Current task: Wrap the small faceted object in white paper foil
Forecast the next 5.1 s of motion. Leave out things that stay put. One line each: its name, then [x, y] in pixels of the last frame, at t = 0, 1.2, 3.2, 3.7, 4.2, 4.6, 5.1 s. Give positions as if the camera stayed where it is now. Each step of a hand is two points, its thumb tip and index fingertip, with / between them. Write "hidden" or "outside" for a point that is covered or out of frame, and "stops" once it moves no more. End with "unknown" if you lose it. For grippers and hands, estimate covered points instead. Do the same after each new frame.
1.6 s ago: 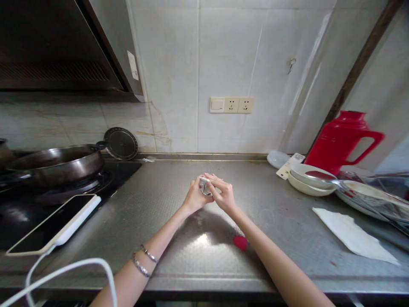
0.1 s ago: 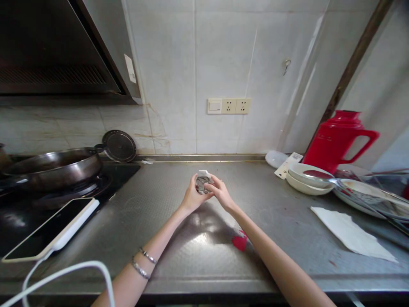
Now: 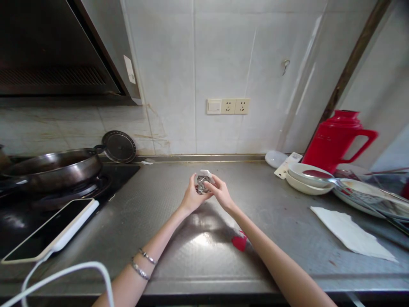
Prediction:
small white paper piece: [204, 172] [203, 180] [201, 183] [205, 179] [207, 178] stops
left hand: [213, 194]/[197, 173] [212, 200]/[206, 181] [213, 200]/[206, 178] unknown
right hand: [205, 183]/[203, 175] [204, 187]/[199, 179] [206, 187]/[199, 185] [209, 184]/[202, 181] [211, 180]/[203, 181] [212, 179]/[205, 183] [213, 178]/[207, 185]

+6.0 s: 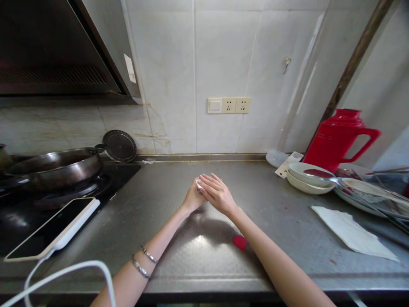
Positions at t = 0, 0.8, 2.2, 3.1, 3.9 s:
small faceted glass cup: [201, 188] [205, 187] [203, 184] [201, 178] [198, 180]
small white paper piece: hidden [208, 177] [206, 173] [196, 182] [204, 177]
left hand: [215, 195]/[207, 181] [215, 198]/[207, 182] [198, 173]/[209, 181] [194, 173]/[200, 181] [194, 175]/[204, 175]
right hand: [202, 190]/[195, 183] [210, 177]/[205, 181] [210, 180]/[203, 174] [205, 191]/[194, 184] [215, 184]/[203, 178]

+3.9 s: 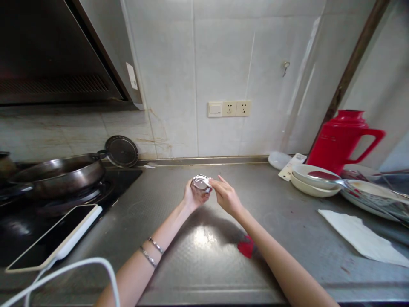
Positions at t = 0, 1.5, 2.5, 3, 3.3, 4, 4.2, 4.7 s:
small white paper piece: [207, 182] [202, 187] [200, 186] [202, 183] [201, 186] [201, 186] [201, 186] [216, 184]
right hand: [218, 188]/[206, 183] [214, 194]/[201, 191] [211, 194]/[198, 191] [204, 198]/[198, 186] [203, 197]/[197, 191] [205, 196]/[198, 190] [206, 194]/[201, 190] [219, 180]/[217, 186]

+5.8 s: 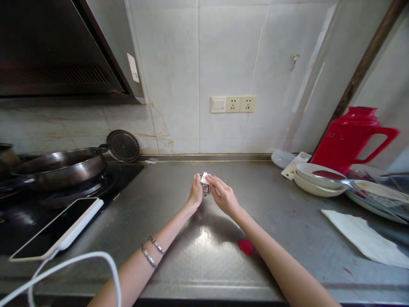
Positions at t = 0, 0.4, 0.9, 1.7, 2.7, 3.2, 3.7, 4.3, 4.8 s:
small faceted glass cup: [205, 187] [201, 181] [197, 180] [201, 180] [206, 184] [211, 182] [217, 188] stops
small white paper piece: [204, 178] [203, 181] [203, 182] [214, 179] [218, 174] [214, 174] [222, 179] [220, 178] [224, 178]
left hand: [198, 173]/[205, 178] [197, 177]/[207, 180] [196, 177]/[202, 177] [193, 174]/[205, 175] [203, 173]/[207, 176] [221, 192]/[206, 169] [225, 203]/[215, 171] [224, 196]/[210, 170] [224, 199]/[211, 173]
right hand: [211, 188]/[204, 179] [207, 194]/[199, 186] [208, 195]/[200, 188] [220, 177]/[214, 180] [227, 172]/[222, 175] [222, 179]/[221, 178] [223, 178]/[223, 181] [220, 177]/[212, 178] [223, 176]/[218, 177]

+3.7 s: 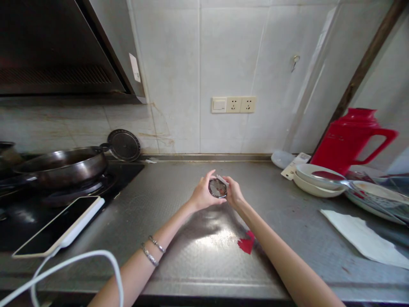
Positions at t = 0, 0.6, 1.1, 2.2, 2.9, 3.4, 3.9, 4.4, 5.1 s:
left hand: [225, 203]/[215, 171] [224, 196]/[210, 170] [224, 198]/[211, 173] [222, 194]/[208, 174] [222, 196]/[212, 179] [220, 190]/[208, 173] [221, 194]/[212, 177] [218, 189]/[207, 172] [221, 191]/[212, 177]
right hand: [223, 178]/[223, 181] [220, 177]/[213, 178] [223, 176]/[218, 177] [221, 173]/[213, 178] [224, 172]/[216, 178] [224, 174]/[215, 176] stops

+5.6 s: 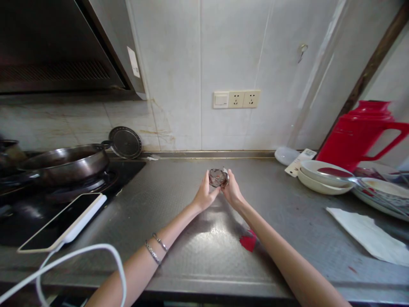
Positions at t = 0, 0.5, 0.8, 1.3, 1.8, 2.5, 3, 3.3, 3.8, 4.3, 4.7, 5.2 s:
left hand: [221, 189]/[211, 170] [223, 190]/[219, 176] [221, 187]/[213, 172] [222, 188]/[212, 170] [222, 188]/[213, 173] [222, 188]/[212, 171] [222, 190]/[211, 175] [220, 187]/[204, 171] [221, 186]/[215, 169] [225, 196]/[217, 173] [219, 185]/[206, 170] [222, 190]/[210, 172]
right hand: [227, 170]/[219, 172] [229, 170]/[217, 174] [226, 171]/[216, 173] [230, 168]/[221, 171] [228, 168]/[217, 173] [227, 169]/[216, 172] [225, 170]/[214, 173] [220, 173]/[210, 173] [230, 168]/[220, 173] [227, 167]/[215, 174] [222, 170]/[213, 170] [227, 169]/[217, 173]

